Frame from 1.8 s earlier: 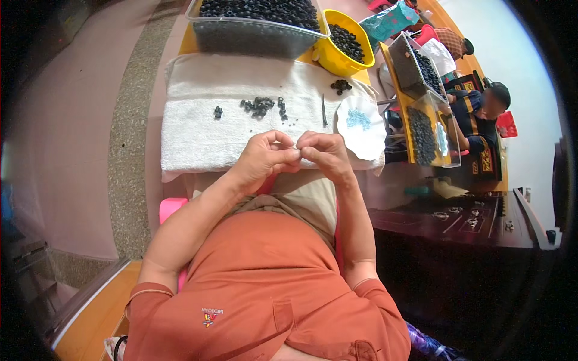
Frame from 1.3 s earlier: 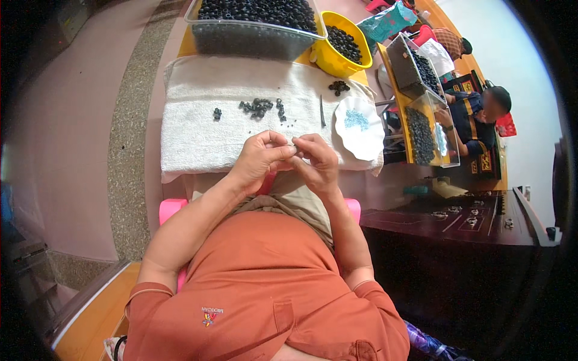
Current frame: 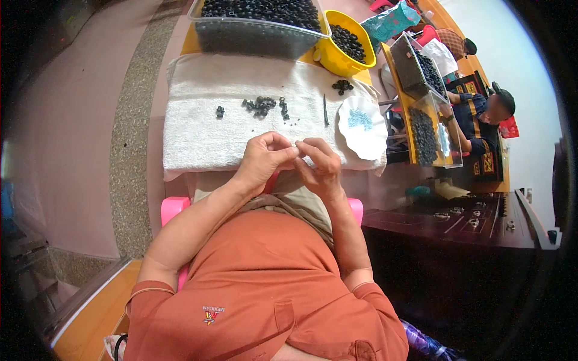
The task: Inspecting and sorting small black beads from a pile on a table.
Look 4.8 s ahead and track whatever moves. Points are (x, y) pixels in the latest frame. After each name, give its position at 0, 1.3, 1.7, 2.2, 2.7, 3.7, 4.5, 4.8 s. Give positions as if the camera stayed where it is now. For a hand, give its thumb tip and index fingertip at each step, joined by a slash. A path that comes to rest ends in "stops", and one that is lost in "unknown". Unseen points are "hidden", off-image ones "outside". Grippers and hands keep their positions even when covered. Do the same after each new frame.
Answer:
small black bead: hidden hidden hidden hidden hidden hidden (264, 113) (282, 116)
right hand: (297, 157)/(299, 143) (299, 159)/(302, 148) (342, 119)/(351, 111) (366, 52)/(369, 49) (288, 115)/(294, 110) (276, 117)/(274, 107) (270, 118)/(270, 109) (285, 122)/(285, 113)

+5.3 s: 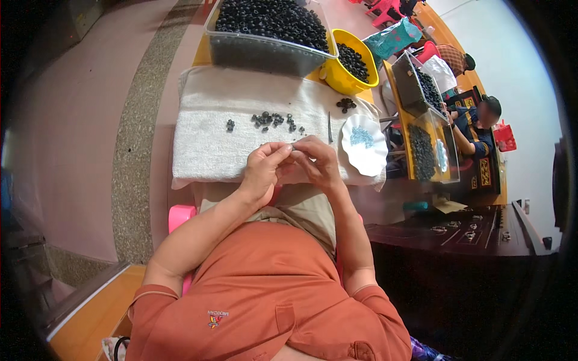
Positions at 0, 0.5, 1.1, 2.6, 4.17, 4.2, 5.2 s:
left hand: (286, 147)/(289, 147) (288, 149)/(291, 150) (292, 153)/(294, 151) stops
right hand: (294, 154)/(294, 146) (295, 159)/(296, 148) (298, 161)/(300, 152) (350, 141)/(349, 137) (358, 152)/(355, 150) (358, 152)/(356, 150) (360, 157)/(359, 154)

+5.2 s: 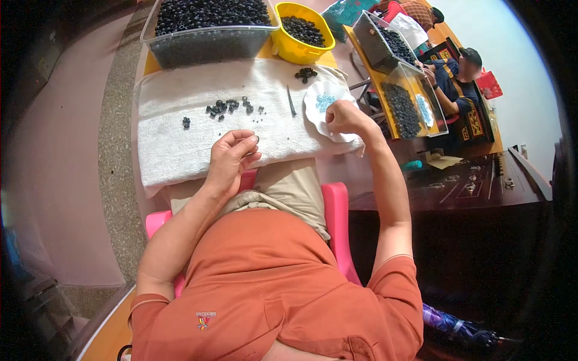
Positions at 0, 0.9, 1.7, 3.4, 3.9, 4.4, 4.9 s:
small black bead: (256, 139) (259, 139) (267, 143) (263, 138) (262, 140) hidden hidden
left hand: (253, 139)/(253, 136) (254, 139)/(255, 136) (263, 141)/(264, 140) (258, 138)/(258, 136) (257, 138)/(257, 137) unknown
right hand: (332, 125)/(331, 123) (310, 121)/(308, 118) (271, 142)/(268, 141) (267, 110)/(265, 104) (271, 112)/(270, 108) (270, 117)/(269, 110) (270, 116)/(266, 108)

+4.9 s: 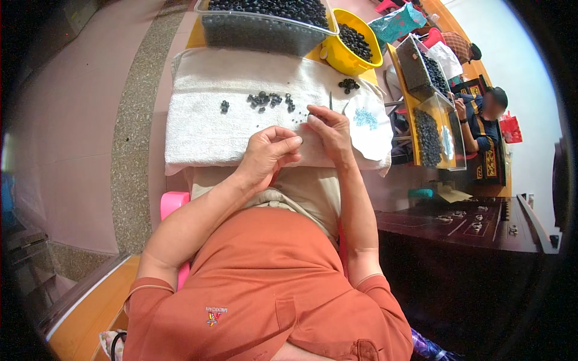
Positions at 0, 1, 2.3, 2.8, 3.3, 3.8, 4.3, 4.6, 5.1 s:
small black bead: hidden (300, 140) (299, 136) (297, 135) (295, 133) (294, 136) (294, 133) (295, 134) (329, 127)
tiny dark insert: (309, 114) (305, 118) (300, 133) hidden hidden hidden hidden hidden hidden
right hand: (309, 119)/(307, 110) (306, 124)/(307, 120) (304, 138)/(304, 133) (296, 145)/(298, 131) (292, 143)/(296, 129) (292, 144)/(295, 132) (293, 141)/(297, 128) (294, 142)/(297, 130) (322, 134)/(331, 121)

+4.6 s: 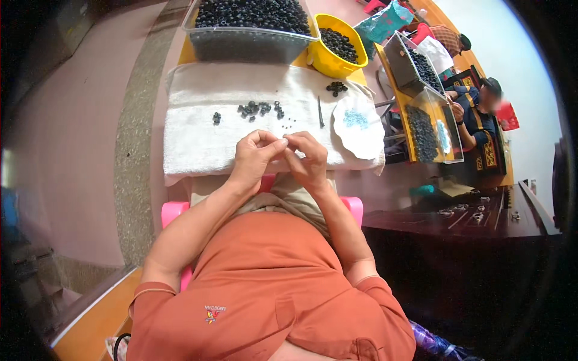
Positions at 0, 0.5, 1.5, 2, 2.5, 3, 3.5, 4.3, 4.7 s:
small black bead: (285, 140) (318, 131) hidden hidden hidden hidden hidden hidden hidden
left hand: (281, 142)/(277, 140) (303, 200)/(300, 187) outside (312, 187)/(309, 179) (292, 164)/(290, 163) (291, 158)/(287, 157) stops
right hand: (285, 148)/(287, 136) (311, 138)/(319, 125) (365, 96)/(365, 94) (345, 112)/(345, 109) (293, 120)/(294, 112) (281, 117)/(284, 109) (287, 123)/(289, 118) (265, 112)/(255, 99) (266, 115)/(262, 107)

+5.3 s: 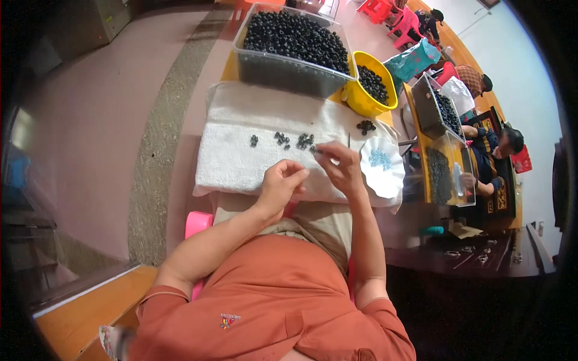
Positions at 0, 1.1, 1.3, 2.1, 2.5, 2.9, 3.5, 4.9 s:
small black bead: (313, 149) (312, 172) (312, 174) (316, 181) (318, 182) (316, 182) (302, 164) (308, 176)
left hand: (306, 171)/(303, 170) (307, 171)/(307, 169) (309, 173)/(308, 170) (311, 179)/(311, 175) (312, 180)/(311, 175) (310, 181)/(309, 176) (297, 164)/(296, 159) (305, 175)/(304, 171)
right hand: (319, 157)/(318, 147) (311, 181)/(313, 171) (312, 182)/(313, 171) (315, 190)/(317, 180) (316, 190)/(316, 177) (317, 190)/(317, 179) (398, 164)/(403, 156) (379, 167)/(375, 165)

